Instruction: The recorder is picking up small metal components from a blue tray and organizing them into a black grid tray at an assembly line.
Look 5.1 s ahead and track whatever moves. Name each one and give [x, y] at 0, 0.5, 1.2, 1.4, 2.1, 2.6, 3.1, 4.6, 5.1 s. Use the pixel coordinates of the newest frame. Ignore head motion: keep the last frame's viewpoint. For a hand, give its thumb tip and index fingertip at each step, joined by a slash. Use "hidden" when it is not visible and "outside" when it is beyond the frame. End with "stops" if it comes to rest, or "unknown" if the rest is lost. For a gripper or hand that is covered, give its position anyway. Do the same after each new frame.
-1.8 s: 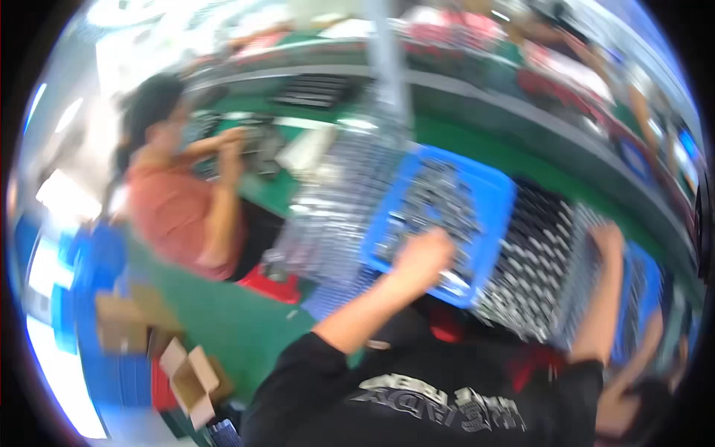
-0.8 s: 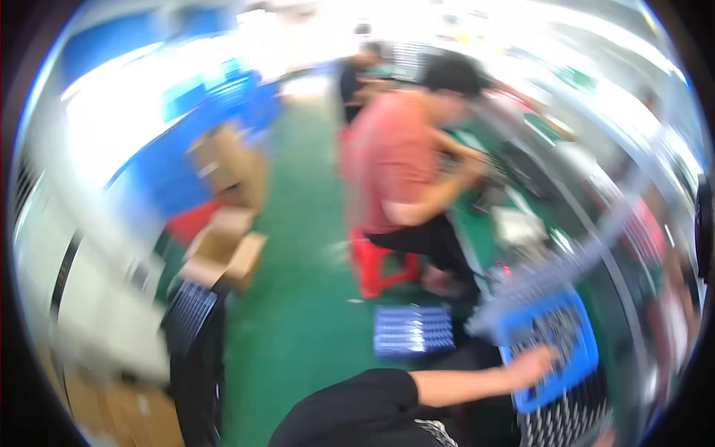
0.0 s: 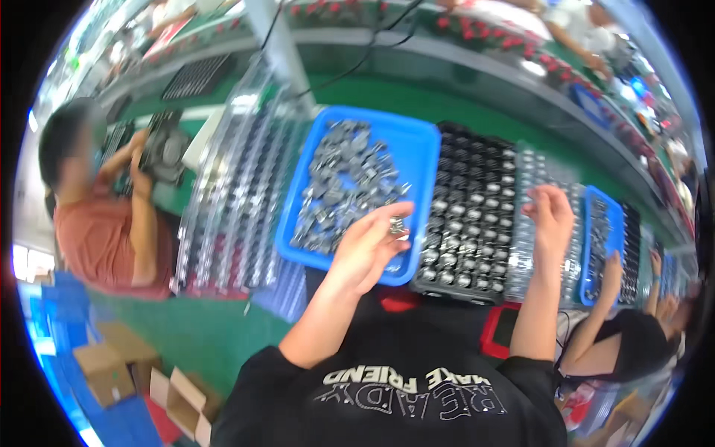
gray pronged cap: [397, 228] [416, 226] [416, 236] [416, 235] [412, 256] hidden hidden hidden hidden
small silver cylinder: hidden [442, 244] [447, 238] [429, 244] [421, 257] hidden hidden hidden hidden
left hand: [387, 215]/[405, 204] [418, 226]/[433, 203] [418, 247]/[420, 219] [412, 235]/[427, 223] [416, 270]/[417, 242] [381, 223]/[385, 209] [367, 228]/[375, 214] [415, 245]/[416, 220] [392, 259]/[395, 238]
right hand: [540, 190]/[535, 188] [440, 246]/[442, 231] [439, 247]/[450, 227] [420, 257]/[431, 233] [424, 265]/[432, 259] [457, 195]/[456, 192] [516, 161]/[528, 166] [424, 246]/[438, 238] [474, 186]/[476, 183]

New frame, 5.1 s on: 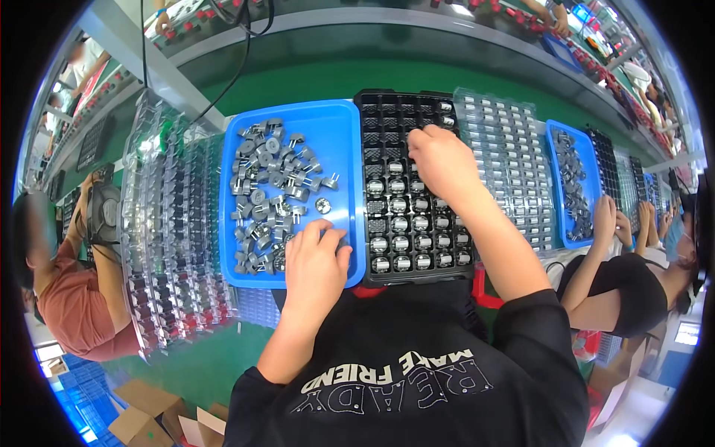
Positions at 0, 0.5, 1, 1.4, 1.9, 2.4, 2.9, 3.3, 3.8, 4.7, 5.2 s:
gray pronged cap: hidden [315, 241] [303, 218] [323, 219] [337, 235] [431, 126] hidden hidden hidden hidden hidden
small silver cylinder: hidden hidden hidden [406, 186] [350, 241] [441, 126] hidden hidden hidden hidden hidden
gray pronged cap: hidden hidden hidden hidden hidden hidden [324, 255] [291, 239] [292, 224] [303, 210] [328, 217]
left hand: [344, 254]/[341, 232] [328, 248]/[322, 226] [303, 228]/[301, 199] [317, 227]/[323, 196] [332, 246]/[336, 208] [332, 257]/[325, 230] [335, 264]/[331, 247] [307, 247]/[293, 230] [302, 231]/[290, 212] [296, 220]/[301, 187] [320, 228]/[318, 198]
right hand: [418, 151]/[420, 148] [464, 102]/[484, 101] [480, 107]/[480, 102] [408, 193]/[403, 171] [348, 251]/[349, 225] [441, 129]/[444, 124] [441, 130]/[442, 128] [487, 110]/[501, 110] [492, 113]/[501, 114] [472, 115]/[467, 106] [351, 244]/[361, 210]

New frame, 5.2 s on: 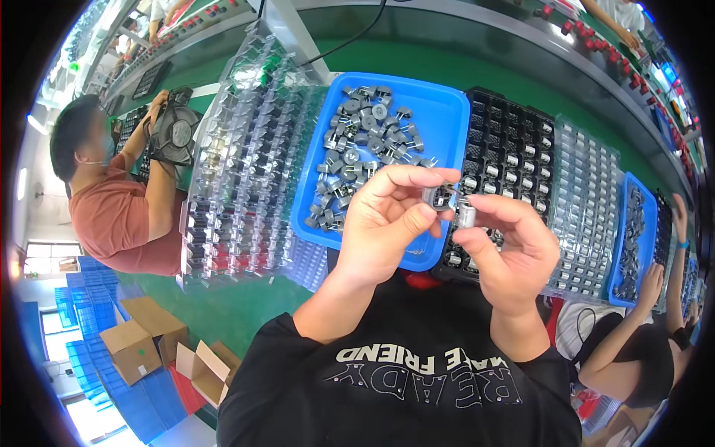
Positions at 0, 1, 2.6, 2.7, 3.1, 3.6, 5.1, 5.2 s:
gray pronged cap: [438, 198] [425, 228] hidden hidden hidden hidden hidden hidden
small silver cylinder: [466, 216] [437, 235] hidden hidden hidden hidden hidden hidden
gray pronged cap: hidden hidden [381, 158] [382, 159] [368, 176] [416, 178] [435, 250] [468, 191]
small silver cylinder: hidden hidden hidden hidden hidden [554, 154] [444, 250] [477, 193]
left hand: [428, 205]/[433, 176] [422, 243]/[409, 202] [388, 171]/[377, 149] [388, 173]/[379, 151] [374, 190]/[366, 164] [404, 189]/[412, 157] [434, 260]/[431, 236] [416, 237]/[413, 211]
right hand: [452, 231]/[472, 201] [425, 252]/[445, 223] [559, 127]/[571, 131] [559, 126]/[570, 131] [565, 129]/[567, 128] [559, 153]/[558, 140] [458, 250]/[464, 243] [485, 198]/[488, 195]

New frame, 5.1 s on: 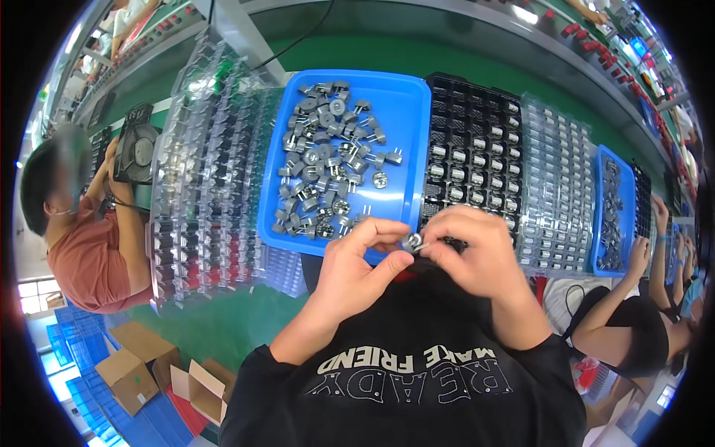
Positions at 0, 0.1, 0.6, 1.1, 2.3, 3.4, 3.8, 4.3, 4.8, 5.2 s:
gray pronged cap: [409, 244] [437, 179] hidden hidden hidden hidden hidden hidden hidden hidden
small silver cylinder: [418, 242] [447, 181] hidden hidden hidden hidden hidden hidden hidden hidden
gray pronged cap: hidden hidden hidden hidden [410, 210] [401, 237] [453, 153] hidden hidden hidden
small silver cylinder: hidden hidden hidden hidden [415, 227] [416, 245] [462, 156] hidden hidden hidden
left hand: [409, 253]/[403, 230] [388, 232]/[382, 206] [376, 171]/[379, 152] [372, 176]/[378, 154] [409, 229]/[424, 186] [402, 257]/[412, 217] [386, 190]/[378, 152] [361, 183]/[364, 169] [349, 155]/[362, 145] [376, 178]/[374, 146]
right hand: [432, 241]/[438, 234] [456, 185]/[458, 182] [461, 133]/[457, 120] [542, 119]/[555, 121] [422, 236]/[425, 223] [404, 262]/[421, 234] [467, 162]/[472, 160] [544, 127]/[554, 122] [559, 134]/[562, 134] [562, 130]/[562, 126]

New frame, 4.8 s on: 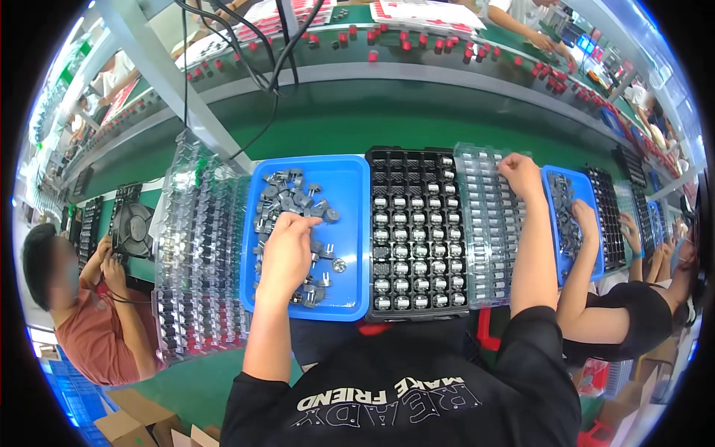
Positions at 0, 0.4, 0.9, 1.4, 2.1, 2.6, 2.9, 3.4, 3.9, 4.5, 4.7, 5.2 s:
gray pronged cap: hidden [320, 240] [352, 268] [349, 284] hidden hidden hidden hidden hidden hidden hidden hidden
gray pronged cap: hidden hidden hidden hidden hidden [325, 234] [324, 255] [331, 263] [358, 279] [359, 289] [381, 272] hidden
small silver cylinder: hidden hidden hidden hidden hidden hidden hidden hidden [388, 280] [368, 289] [390, 273] hidden
left hand: [305, 232]/[315, 222] [325, 249]/[321, 223] [346, 281]/[350, 246] [353, 295]/[350, 264] [329, 225]/[328, 207] [329, 242]/[330, 223] [324, 266]/[322, 246] [338, 276]/[332, 248] [349, 292]/[361, 258] [363, 301]/[362, 273] [361, 297]/[359, 269] [328, 286]/[328, 272]
right hand: [500, 168]/[504, 167] [497, 165]/[497, 162] [361, 285]/[370, 260] [354, 302]/[361, 276] [404, 188]/[401, 181] [479, 152]/[493, 151] [482, 153]/[487, 152] [486, 150]/[486, 146] [395, 281]/[393, 263] [373, 299]/[381, 289] [396, 273]/[401, 267] [422, 186]/[422, 184]

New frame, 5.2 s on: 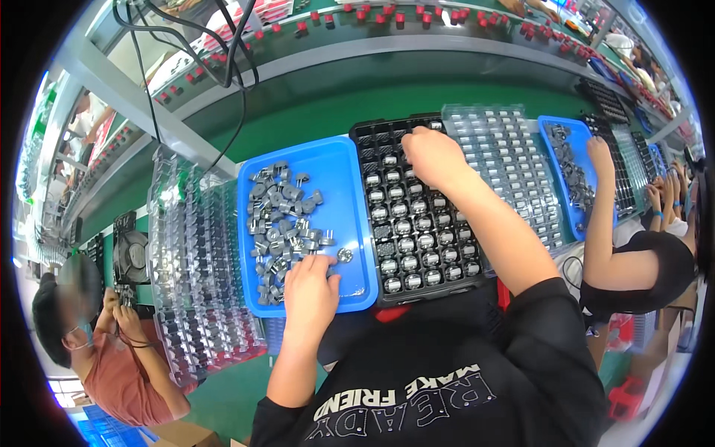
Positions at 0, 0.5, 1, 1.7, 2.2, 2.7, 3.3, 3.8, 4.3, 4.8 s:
gray pronged cap: hidden hidden [305, 264] [332, 247] [343, 257] [342, 259] hidden hidden hidden hidden
small silver cylinder: hidden hidden hidden [378, 237] [355, 266] [352, 256] hidden hidden hidden hidden
gray pronged cap: hidden hidden hidden hidden hidden hidden hidden hidden [355, 277] [333, 280]
left hand: [334, 277]/[330, 263] [314, 265]/[320, 257] [316, 264]/[313, 256] [324, 260]/[326, 224] [337, 272]/[333, 256] [350, 271]/[335, 248] [342, 267]/[342, 253] [346, 288]/[344, 273] [354, 289]/[347, 274] [348, 284]/[345, 263]
right hand: [414, 155]/[413, 153] [491, 120]/[505, 119] [495, 120]/[496, 119] [379, 249]/[378, 223] [354, 275]/[357, 249] [361, 264]/[363, 250] [372, 163]/[371, 156] [499, 132]/[505, 132] [501, 137]/[505, 134] [498, 140]/[496, 134]

